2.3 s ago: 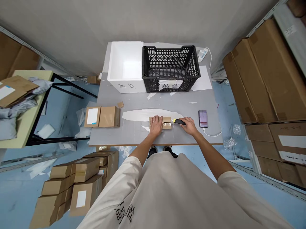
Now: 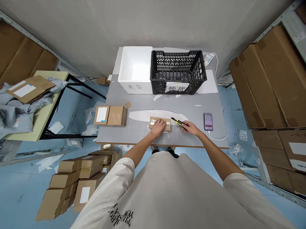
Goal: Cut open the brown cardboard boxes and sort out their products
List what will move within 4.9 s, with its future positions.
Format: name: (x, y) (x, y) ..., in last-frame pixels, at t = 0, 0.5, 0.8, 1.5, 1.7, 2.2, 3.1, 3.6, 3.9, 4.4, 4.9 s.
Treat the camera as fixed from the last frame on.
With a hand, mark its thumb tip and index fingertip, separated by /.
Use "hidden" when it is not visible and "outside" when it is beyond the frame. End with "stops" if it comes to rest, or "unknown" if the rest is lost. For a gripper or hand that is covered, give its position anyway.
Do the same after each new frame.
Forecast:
black and yellow utility knife: (180, 123) (180, 125) (177, 124) (177, 128) (178, 127) (178, 129) (179, 127) (180, 128) (178, 129) (178, 128) (182, 124)
left hand: (162, 129)/(166, 124) (162, 130)/(165, 125) (162, 130)/(165, 126) (162, 131)/(165, 126) (163, 131)/(166, 126) (162, 130)/(165, 126) (164, 130)/(168, 122) (164, 125)/(166, 119) stops
right hand: (182, 125)/(181, 125) (182, 125)/(180, 124) (180, 124)/(177, 123) (180, 129)/(178, 129) (179, 128)/(177, 127) (179, 129)/(177, 129) (180, 127)/(179, 128) (181, 129)/(178, 126) (180, 132)/(178, 126) (179, 130)/(178, 125) (183, 128)/(183, 124)

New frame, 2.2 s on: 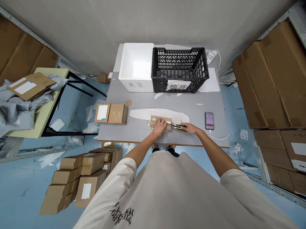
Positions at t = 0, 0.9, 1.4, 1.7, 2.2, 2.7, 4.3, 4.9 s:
small brown cardboard box: (161, 123) (161, 123) (161, 123) (161, 122) (161, 122) (161, 123) hidden (172, 121)
black and yellow utility knife: (179, 127) (180, 125) (181, 126) (179, 128) (179, 126) (183, 123) (199, 124) (199, 124)
left hand: (163, 129)/(166, 124) (165, 128)/(168, 121) (165, 124)/(167, 117) stops
right hand: (180, 128)/(178, 127) (181, 126)/(180, 127) (182, 128)/(179, 124) (181, 130)/(179, 125) (180, 129)/(179, 123) (184, 127)/(184, 122) stops

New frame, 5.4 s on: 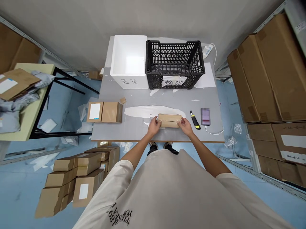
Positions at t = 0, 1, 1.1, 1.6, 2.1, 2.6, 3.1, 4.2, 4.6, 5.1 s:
black and yellow utility knife: (195, 120) (194, 118) (194, 117) (195, 116) (173, 120) (171, 120) (170, 120) (195, 120) (191, 121) (188, 120)
left hand: (161, 121)/(157, 117) (164, 122)/(165, 118) (164, 122)/(165, 118) (164, 127)/(167, 122) (161, 130)/(166, 124) (160, 130)/(165, 124) (161, 131)/(166, 124) (167, 128)/(169, 122) (173, 126)/(174, 121) (173, 126)/(174, 122)
right hand: (178, 122)/(180, 119) (194, 121)/(197, 120) (194, 121)/(196, 120) (195, 117)/(195, 114) (175, 122)/(171, 119) (172, 122)/(169, 119) (171, 121)/(169, 119) (196, 122)/(193, 121) (191, 123)/(189, 123) (191, 121)/(188, 120)

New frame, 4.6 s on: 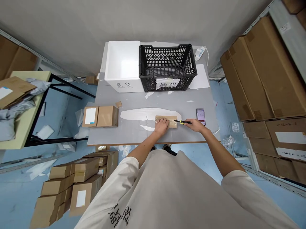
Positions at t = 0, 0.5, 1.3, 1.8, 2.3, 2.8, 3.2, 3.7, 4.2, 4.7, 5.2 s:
small brown cardboard box: (166, 122) (167, 123) (166, 122) (166, 122) (166, 122) (166, 122) (166, 122) (165, 124) (158, 123) (155, 123) (154, 123)
black and yellow utility knife: (185, 122) (183, 121) (189, 126) (185, 125) (185, 124) (185, 122) (186, 117) (172, 117) (171, 124) (175, 121) (174, 121)
left hand: (168, 127)/(169, 122) (168, 127)/(169, 123) (168, 125)/(169, 121) (166, 122)/(168, 117) (165, 123)/(169, 116) (165, 124)/(169, 116) (167, 125)/(168, 118) (161, 129)/(163, 124) (166, 128)/(164, 119) (158, 130)/(164, 121) (156, 129)/(160, 124)
right hand: (186, 124)/(184, 124) (185, 121)/(183, 121) (188, 125)/(187, 126) (186, 128)/(182, 123) (186, 127)/(183, 121) (188, 125)/(185, 120) (185, 120)/(185, 115) (172, 121)/(171, 117) (168, 123)/(170, 122) (175, 121)/(175, 121) (176, 122)/(174, 121)

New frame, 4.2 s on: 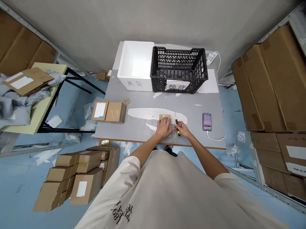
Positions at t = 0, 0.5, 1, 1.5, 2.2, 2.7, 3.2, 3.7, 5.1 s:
black and yellow utility knife: (177, 126) (182, 123) (181, 123) (178, 124) (183, 127) (179, 127) (177, 126) (183, 122) (197, 123)
left hand: (172, 129)/(171, 119) (164, 130)/(171, 122) (162, 129)/(167, 124) (161, 129)/(167, 124) (162, 124)/(166, 118) (162, 125)/(166, 117) (162, 125)/(165, 117) (162, 125)/(165, 117) (156, 126)/(155, 118)
right hand: (175, 125)/(176, 124) (182, 123)/(182, 123) (183, 124)/(181, 123) (180, 126)/(178, 126) (183, 127)/(180, 125) (179, 129)/(177, 124) (179, 128)/(177, 123) (183, 125)/(182, 120) (191, 123)/(191, 121)

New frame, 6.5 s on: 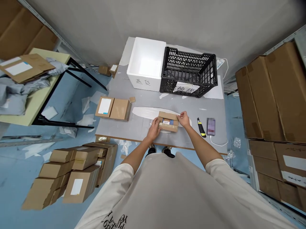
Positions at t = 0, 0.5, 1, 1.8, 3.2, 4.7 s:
left hand: (161, 128)/(161, 120) (161, 130)/(162, 128) (161, 131)/(163, 128) (161, 132)/(162, 117) (161, 132)/(161, 117) (161, 132)/(159, 116)
right hand: (178, 116)/(180, 115) (178, 122)/(176, 119) (177, 125)/(176, 119) (172, 125)/(175, 119) (175, 122)/(173, 121) (160, 124)/(167, 122)

